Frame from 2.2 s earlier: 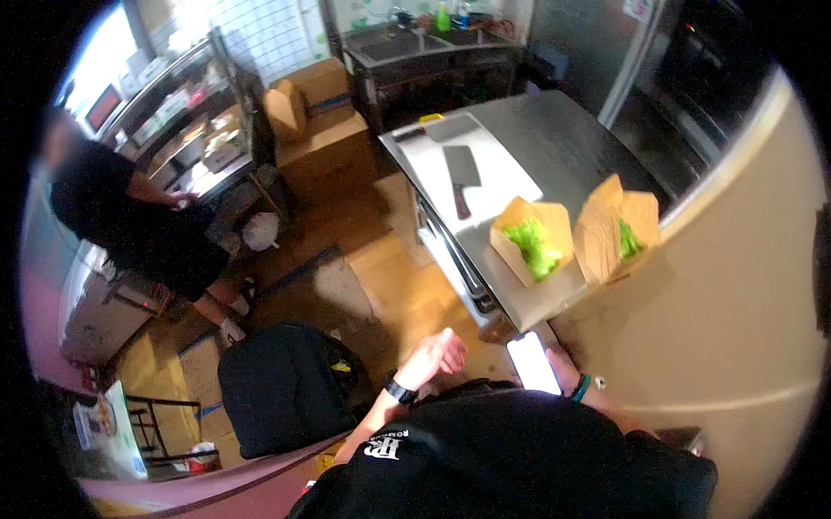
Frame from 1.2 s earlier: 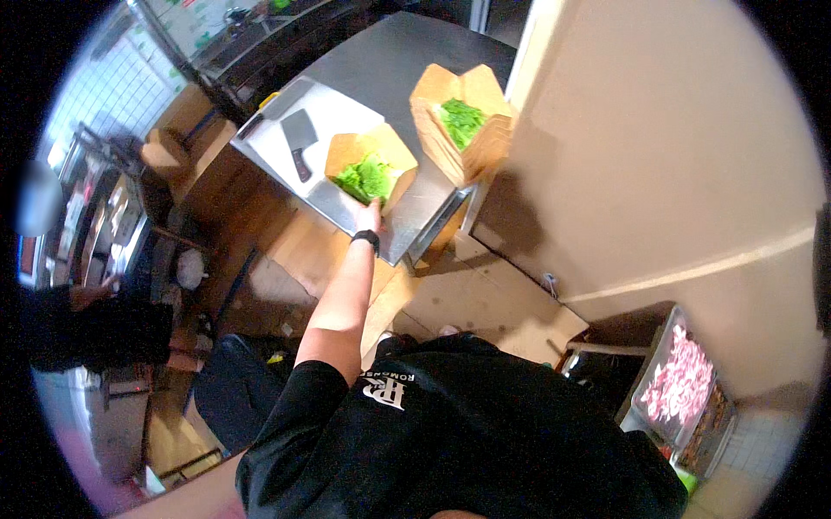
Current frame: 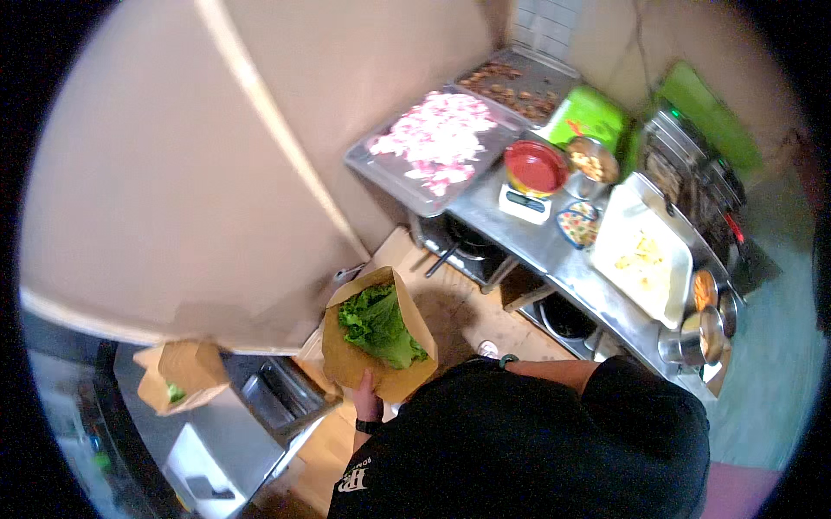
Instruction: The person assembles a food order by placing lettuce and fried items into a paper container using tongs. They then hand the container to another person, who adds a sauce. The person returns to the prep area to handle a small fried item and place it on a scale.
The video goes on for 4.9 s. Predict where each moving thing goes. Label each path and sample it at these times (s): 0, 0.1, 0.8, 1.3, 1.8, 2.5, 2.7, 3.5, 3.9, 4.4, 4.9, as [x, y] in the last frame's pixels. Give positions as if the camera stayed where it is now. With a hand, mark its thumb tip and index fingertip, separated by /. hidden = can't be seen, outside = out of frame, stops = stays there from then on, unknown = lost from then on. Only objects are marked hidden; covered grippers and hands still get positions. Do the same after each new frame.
brown paper container lined with lettuce: [379, 335] [421, 304] [578, 231] [594, 229] [618, 211] [609, 214] [611, 211] [622, 198] stops
wire fryer basket with black handle: [666, 175] [666, 175] [666, 175] [666, 175] [669, 172] [671, 175] [667, 171] [678, 163] [676, 167] [678, 163] [685, 153]
left hand: [375, 376]/[373, 368] [406, 346]/[405, 339] [534, 254]/[536, 259] [546, 249]/[551, 257] [575, 236]/[573, 234] [573, 243]/[566, 243] [573, 244]/[569, 237] [583, 230]/[579, 226] [579, 240]/[579, 226] [584, 229]/[579, 227] [583, 226]/[583, 225]
right hand: [481, 367]/[487, 366] [508, 351]/[511, 351] [575, 363]/[575, 366] [586, 337]/[583, 341] [668, 203]/[658, 199] [663, 210]/[660, 205] [662, 205]/[658, 201] [680, 205]/[675, 200] [677, 213]/[670, 207] [672, 222]/[666, 215] [692, 186]/[688, 180]

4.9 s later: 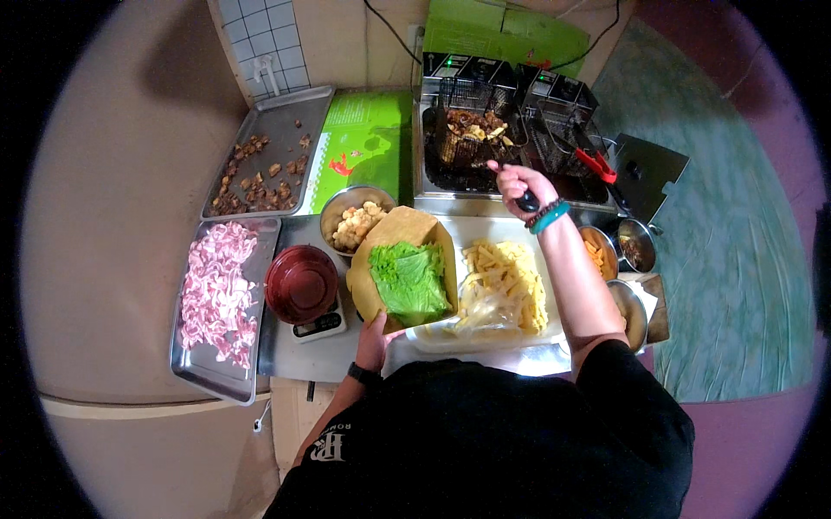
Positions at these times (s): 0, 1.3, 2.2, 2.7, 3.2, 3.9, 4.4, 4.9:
brown paper container lined with lettuce: [404, 270] [401, 279] [399, 279] [395, 285] [394, 298] [399, 278] [402, 265] [409, 265]
wire fryer basket with black handle: [476, 126] [472, 123] [476, 123] [476, 124] [476, 124] [476, 124] [484, 118] [477, 147]
left hand: [388, 317]/[391, 307] [381, 320]/[387, 316] [382, 324]/[388, 319] [384, 327]/[387, 323] [385, 336]/[380, 326] [393, 324]/[393, 323] [394, 319]/[390, 306] [399, 317]/[395, 304]
right hand: [505, 169]/[496, 164] [497, 146]/[486, 144] [501, 166]/[487, 169] [509, 100]/[523, 111] [479, 73]/[488, 67] [511, 158]/[516, 175] [514, 149]/[505, 152] [509, 226]/[497, 222]

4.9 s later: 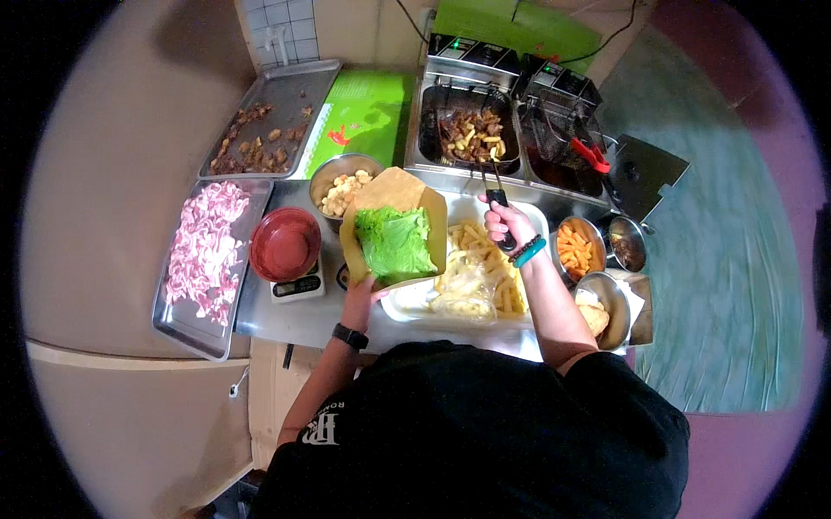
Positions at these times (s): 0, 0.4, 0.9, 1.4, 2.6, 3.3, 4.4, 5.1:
wire fryer basket with black handle: [473, 126] [480, 125] [478, 119] [479, 120] [474, 126] [468, 124] [446, 125] [435, 152]
left hand: [377, 285]/[375, 272] [377, 282]/[375, 267] [376, 287]/[375, 273] [382, 289]/[376, 276] [367, 270]/[373, 266] [371, 269]/[372, 263] [368, 265]/[372, 261] [355, 267]/[372, 264]
right hand: [495, 203]/[484, 198] [489, 219]/[481, 210] [485, 225]/[479, 214] [484, 224]/[477, 214] [509, 199]/[494, 193] [508, 194]/[491, 189] [484, 278]/[476, 262] [471, 287]/[472, 266]

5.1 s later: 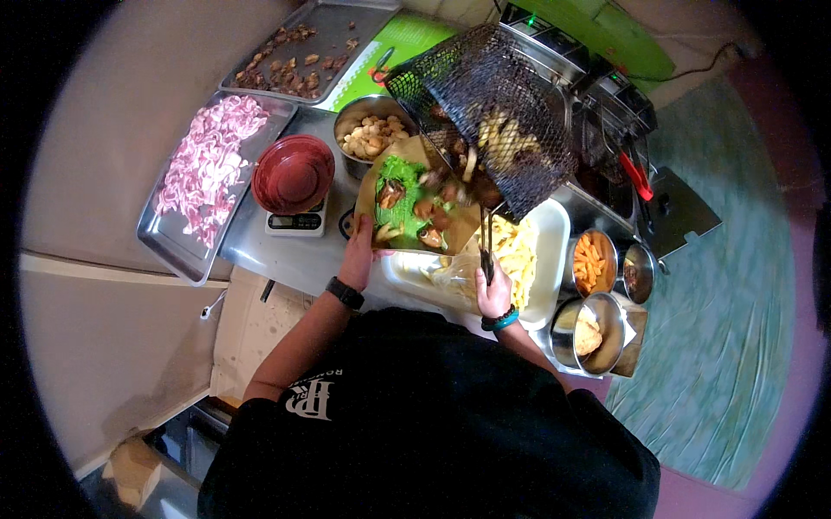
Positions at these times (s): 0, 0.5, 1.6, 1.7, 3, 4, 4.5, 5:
brown paper container lined with lettuce: [418, 201] [394, 221] [416, 207] [413, 213] [332, 284] [359, 256] [386, 249] [405, 242]
wire fryer basket with black handle: [480, 119] [435, 149] [548, 51] [538, 57] [526, 90] stops
metal tongs with red handle: [625, 160] [625, 160] [625, 160] [625, 160] [625, 160] [625, 160] [622, 159] [659, 163]
left hand: [363, 216]/[381, 217] [361, 215]/[380, 214] [357, 220]/[373, 214] [352, 229]/[369, 222] [278, 311]/[292, 299] [295, 280]/[314, 271] [325, 265]/[339, 260] [341, 257]/[360, 255]
right hand: [479, 269]/[486, 248] [474, 277]/[481, 254] [549, 197]/[533, 179] [581, 157]/[558, 140] [358, 187]/[351, 174] [412, 192]/[412, 151] [629, 160]/[643, 172] [664, 186]/[673, 187]

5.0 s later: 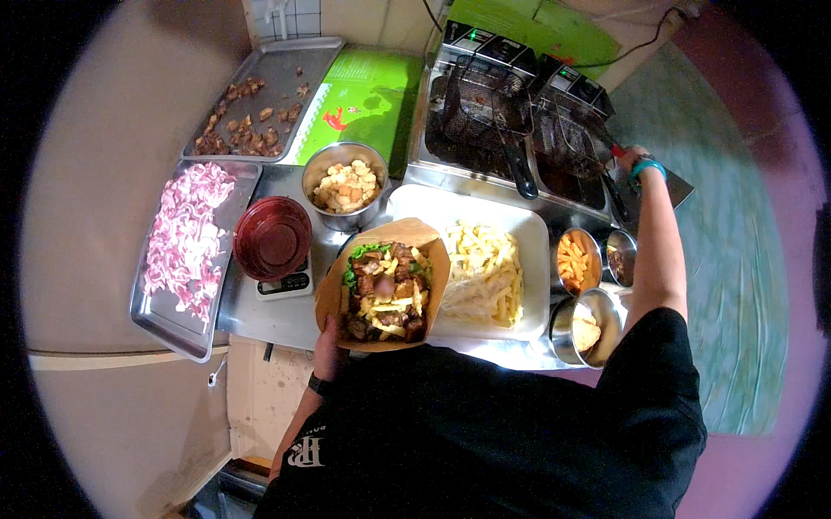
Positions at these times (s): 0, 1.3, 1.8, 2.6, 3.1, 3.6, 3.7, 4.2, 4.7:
brown paper container lined with lettuce: [384, 287] [383, 281] [384, 283] [383, 283] [339, 331] [220, 499] outside outside outside
metal tongs with red handle: [605, 140] [534, 121] [512, 208] [567, 136] [566, 182] hidden hidden hidden hidden
left hand: [329, 317]/[346, 310] [335, 308]/[349, 298] [334, 304]/[348, 296] [338, 315]/[345, 305] [302, 374]/[310, 352] [241, 509]/[232, 478] outside/[236, 508] outside outside
right hand: [615, 161]/[624, 159] [590, 171]/[586, 150] [609, 252]/[597, 219] [577, 139]/[591, 143] [413, 247]/[391, 221] [310, 367]/[307, 360] [293, 402]/[299, 392] [260, 488]/[265, 481] outside

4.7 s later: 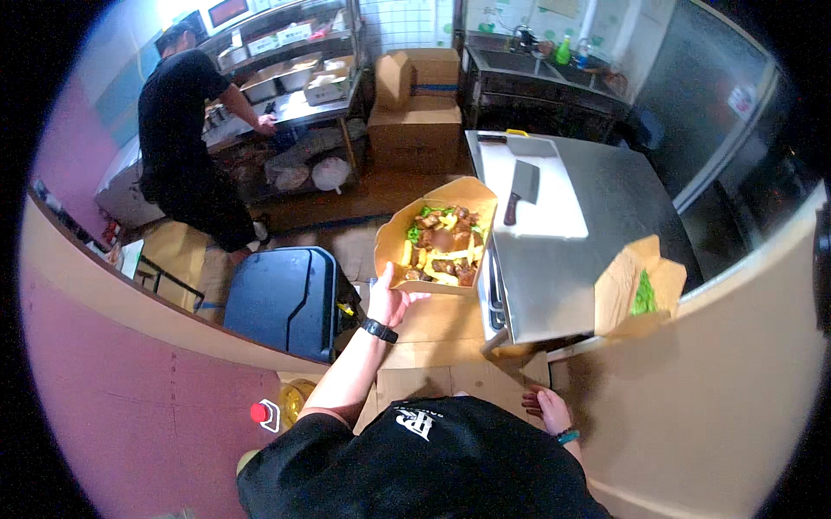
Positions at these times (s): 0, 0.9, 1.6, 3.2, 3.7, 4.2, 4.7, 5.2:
brown paper container lined with lettuce: [438, 239] [367, 213] [335, 176] [257, 126] [250, 116] stops
left hand: [389, 263]/[407, 258] [354, 246]/[359, 235] [326, 205]/[330, 201] [260, 138]/[266, 135] [308, 137]/[297, 140] [319, 139]/[304, 139] unknown
right hand: [540, 394]/[532, 390] [491, 291]/[484, 292] [456, 197]/[452, 200] [388, 134]/[398, 137] [391, 130]/[394, 135] [388, 126]/[393, 131] stops

